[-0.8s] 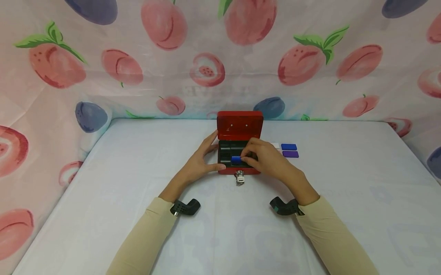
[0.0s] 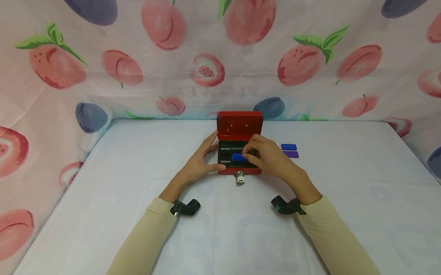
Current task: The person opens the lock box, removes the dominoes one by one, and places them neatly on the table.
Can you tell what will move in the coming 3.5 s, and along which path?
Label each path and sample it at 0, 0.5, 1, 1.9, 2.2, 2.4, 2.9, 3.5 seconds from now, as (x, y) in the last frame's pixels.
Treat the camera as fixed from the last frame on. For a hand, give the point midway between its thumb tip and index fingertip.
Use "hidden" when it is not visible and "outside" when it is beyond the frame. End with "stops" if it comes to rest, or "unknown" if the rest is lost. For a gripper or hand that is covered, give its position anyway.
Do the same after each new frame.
dark blue domino: (238, 157) (239, 154) (239, 155) (240, 154) (242, 151) (244, 149) (257, 144) hidden
right hand: (244, 157) (245, 155) (245, 156) (244, 155) (246, 152) (249, 148) (262, 144) unknown

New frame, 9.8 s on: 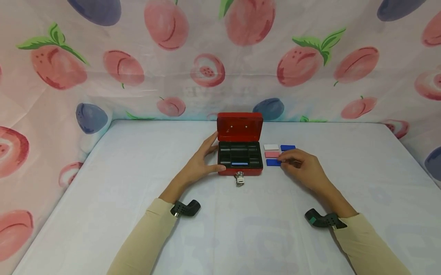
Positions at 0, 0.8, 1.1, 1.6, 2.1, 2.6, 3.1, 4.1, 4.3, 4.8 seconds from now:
right hand: (282, 162) (267, 158) (256, 157) (244, 159) (241, 164) (240, 167) (240, 166) (241, 163) stops

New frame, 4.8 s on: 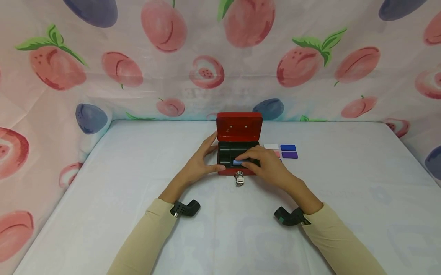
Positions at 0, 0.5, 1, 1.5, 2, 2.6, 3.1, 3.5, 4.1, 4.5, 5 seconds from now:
light blue domino: (238, 162) (241, 159) (249, 153) (259, 149) (268, 146) (287, 149) (294, 153) (297, 155) (295, 159) (292, 162) (292, 162)
right hand: (240, 163) (242, 158) (250, 151) (258, 146) (269, 144) (287, 150) (296, 154) (300, 155) (297, 159) (295, 162) (294, 163)

